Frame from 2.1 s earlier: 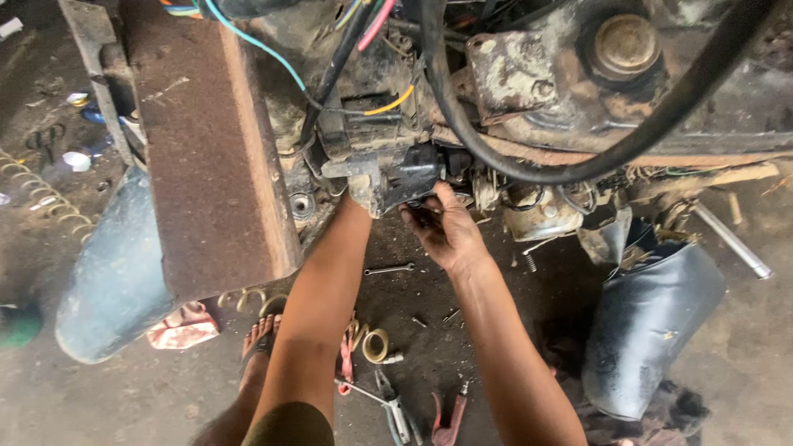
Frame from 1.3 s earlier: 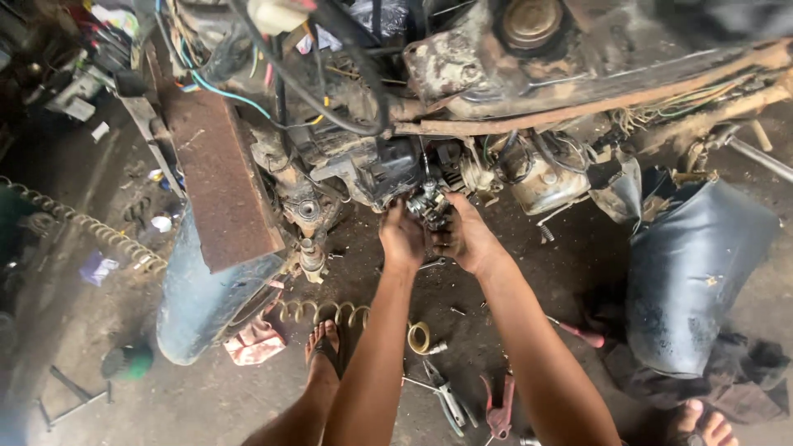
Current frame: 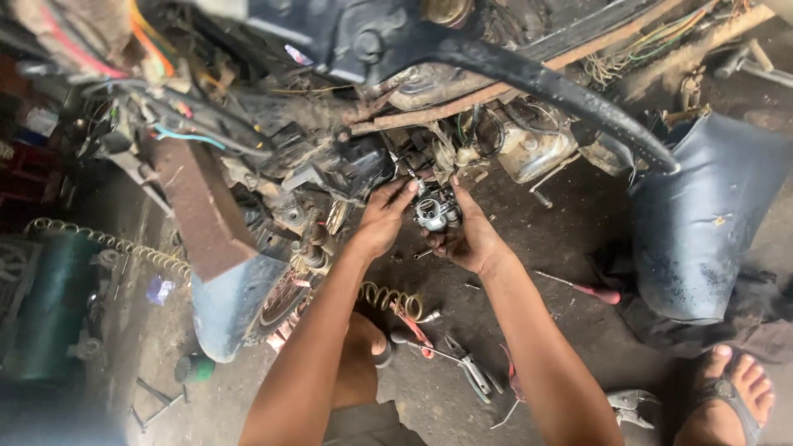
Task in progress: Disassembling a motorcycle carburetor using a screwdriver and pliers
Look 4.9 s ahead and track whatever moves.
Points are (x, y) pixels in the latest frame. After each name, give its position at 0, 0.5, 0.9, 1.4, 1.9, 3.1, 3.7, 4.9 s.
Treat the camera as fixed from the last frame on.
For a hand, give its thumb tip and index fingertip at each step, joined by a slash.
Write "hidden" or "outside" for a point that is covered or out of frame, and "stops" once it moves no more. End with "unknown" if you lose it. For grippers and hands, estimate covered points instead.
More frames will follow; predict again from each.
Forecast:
left hand: (400, 189)/(404, 187) (407, 189)/(406, 185) (420, 182)/(414, 179) (413, 179)/(411, 184) (402, 180)/(404, 181) (423, 182)/(412, 181) (416, 182)/(415, 185) (424, 178)/(418, 176)

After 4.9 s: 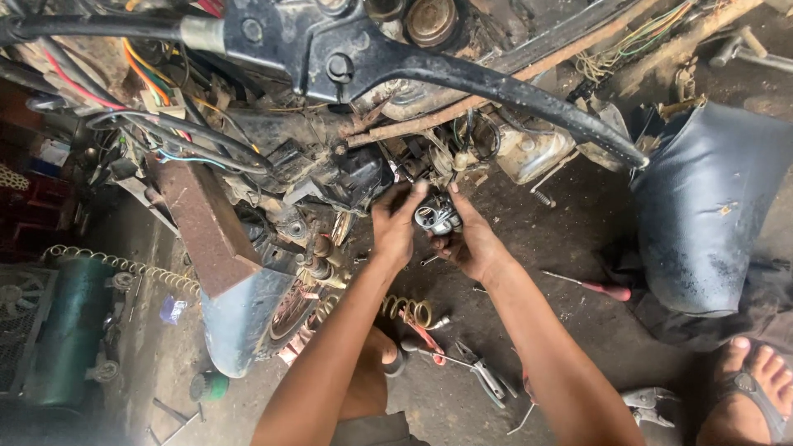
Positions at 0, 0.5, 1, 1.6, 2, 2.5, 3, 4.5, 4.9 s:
silver metal carburetor: (436, 217) (437, 218) (436, 217) (436, 219) (438, 217) (441, 219) (452, 227) (392, 276) (360, 302)
throttle slide with cap and cable: (421, 188) (420, 190) (419, 189) (420, 189) (420, 190) (420, 189) (421, 192) (410, 162) (410, 162)
left hand: (424, 185)/(418, 183) (425, 186)/(416, 185) (424, 187)/(419, 185) (422, 184)/(414, 187) (420, 188)/(416, 186) (415, 187)/(412, 187) (415, 189)/(413, 182) (362, 246)/(364, 251) (335, 276)/(357, 273)
right hand: (451, 182)/(432, 218) (452, 178)/(430, 217) (452, 179)/(432, 217) (453, 179)/(432, 216) (452, 176)/(432, 215) (456, 180)/(432, 219) (462, 192)/(446, 228) (412, 283)/(416, 265) (413, 297)/(419, 310)

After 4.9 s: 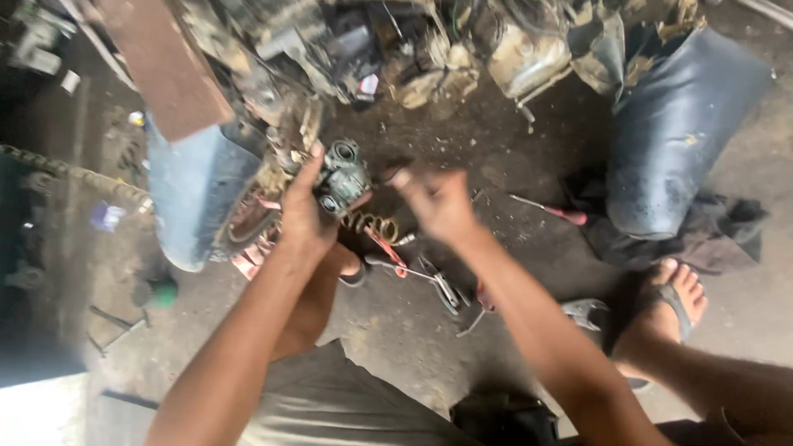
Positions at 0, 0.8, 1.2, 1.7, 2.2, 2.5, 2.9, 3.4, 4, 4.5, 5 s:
silver metal carburetor: (342, 180) (367, 171) (369, 145) (370, 145) (366, 147) (362, 147) (366, 151) (365, 156) (406, 304) (430, 346) (402, 225)
red-handled screwdriver: (549, 209) (533, 203) (450, 142) (399, 228) (393, 226) (392, 224) (395, 226) (397, 232) (469, 204) (454, 203) (447, 199)
left hand: (318, 143)/(339, 151) (352, 149)/(348, 146) (353, 118)/(360, 116) (347, 112)/(366, 119) (340, 111)/(368, 115) (334, 113)/(365, 114) (342, 128)/(375, 123) (347, 144)/(368, 113) (344, 246)/(429, 245) (301, 279)/(300, 256) (347, 208)/(390, 217)
right hand: (399, 181)/(402, 196) (534, 231)/(546, 214) (449, 163)/(441, 169) (402, 243)/(396, 231) (398, 235)/(392, 223) (399, 235)/(393, 223) (402, 235)/(390, 224) (404, 239)/(392, 228) (477, 211)/(472, 226) (462, 208)/(440, 210) (453, 209)/(454, 222)

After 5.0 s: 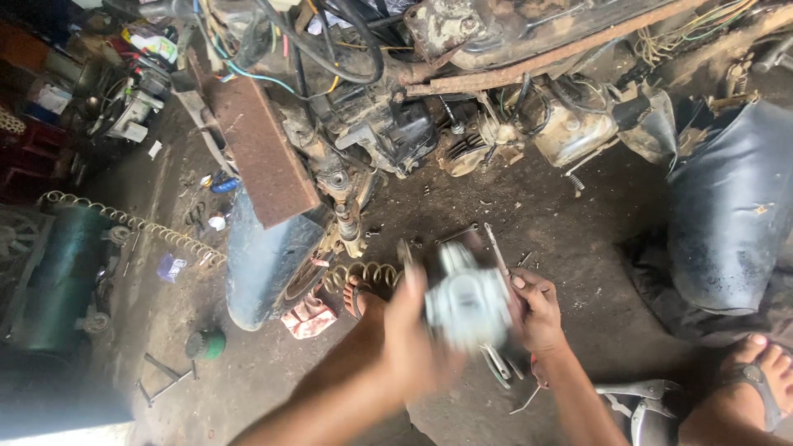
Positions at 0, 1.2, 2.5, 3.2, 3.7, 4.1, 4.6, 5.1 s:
silver metal carburetor: (466, 301) (435, 226) (427, 217) (419, 216) (419, 214) (436, 223) (443, 227) (436, 231)
red-handled screwdriver: (507, 273) (466, 294) (465, 286) (457, 291) (467, 282) (471, 288) stops
left hand: (413, 283)/(454, 292) (417, 206)/(435, 202) (406, 195)/(427, 202) (393, 193)/(423, 190) (397, 196)/(418, 192) (426, 214)/(420, 215) (437, 221)/(419, 219) (403, 213)/(415, 206)
right hand: (514, 283)/(513, 295) (475, 302)/(455, 301) (473, 291)/(459, 292) (471, 292)/(444, 301) (466, 298)/(464, 286) (460, 300)/(470, 289) (456, 307)/(470, 298) (456, 295)/(452, 290)

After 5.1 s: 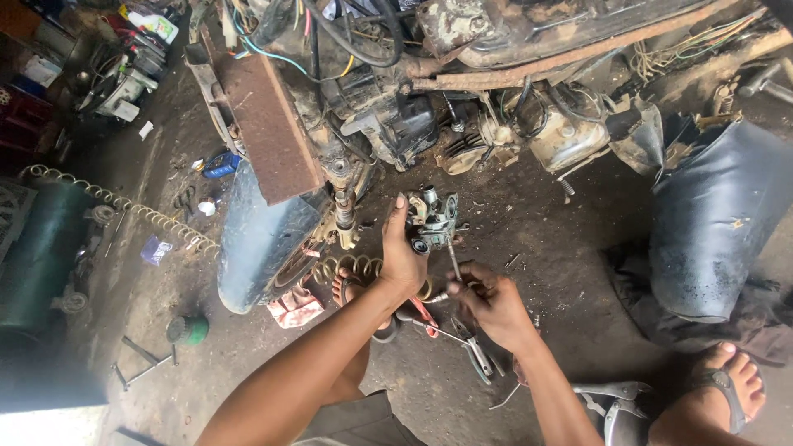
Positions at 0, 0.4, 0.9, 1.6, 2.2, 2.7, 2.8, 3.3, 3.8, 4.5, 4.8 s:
silver metal carburetor: (434, 222) (440, 228) (444, 233) (444, 228) (443, 231) (447, 232) (446, 231) (449, 231) (461, 239) (456, 237) (463, 240)
red-handled screwdriver: (461, 282) (464, 283) (462, 291) (467, 285) (459, 296) (470, 297) (475, 293) (488, 284) (501, 292) (524, 306) (498, 311)
left hand: (402, 202)/(414, 196) (413, 205)/(425, 207) (419, 211)/(430, 213) (416, 216)/(425, 217) (417, 218)/(422, 218) (419, 220)/(423, 222) (418, 217)/(423, 219) (424, 211)/(428, 214) (442, 219)/(441, 217) (431, 206)/(445, 210) (438, 201)/(435, 217)
right hand: (448, 286)/(445, 280) (451, 283)/(459, 282) (451, 281)/(454, 283) (449, 282)/(455, 284) (450, 284)/(453, 287) (450, 286)/(462, 288) (459, 275)/(467, 279) (462, 272)/(478, 274) (474, 264)/(479, 264) (508, 249)/(500, 262) (486, 255)/(478, 271)

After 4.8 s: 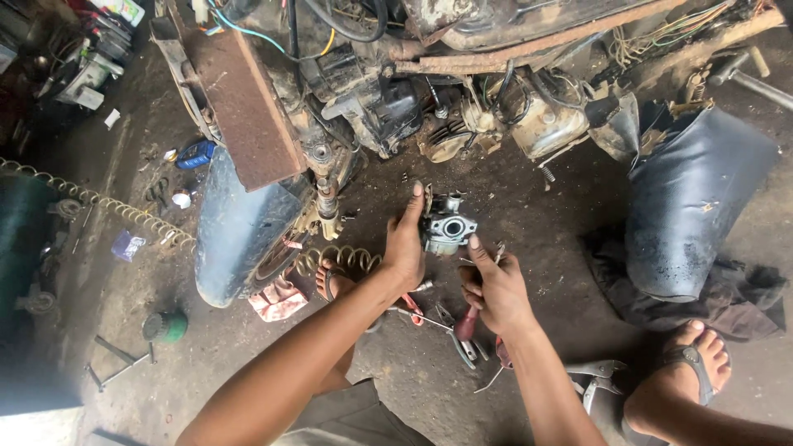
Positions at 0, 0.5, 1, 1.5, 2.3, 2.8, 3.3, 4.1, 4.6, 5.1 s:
silver metal carburetor: (447, 225) (438, 222) (411, 209) (400, 202) (400, 200) (399, 198) (396, 195) (410, 200) (408, 186) (408, 189)
red-handled screwdriver: (482, 295) (474, 293) (481, 287) (437, 263) (437, 264) (435, 263) (439, 259) (446, 256) (445, 238) (451, 237)
left hand: (422, 185)/(419, 203) (428, 198)/(437, 198) (388, 179)/(428, 185) (383, 172)/(406, 182) (389, 174)/(401, 175) (390, 175)/(400, 173) (393, 176)/(387, 174) (423, 194)/(407, 174) (419, 181)/(396, 156) (423, 182)/(399, 158)
right hand: (470, 240)/(462, 257) (444, 252)/(452, 244) (491, 249)/(477, 250) (438, 273)/(431, 265) (441, 272)/(432, 262) (448, 265)/(441, 275) (437, 271)/(436, 260) (444, 253)/(435, 263) (435, 233)/(435, 235) (439, 228)/(443, 222)

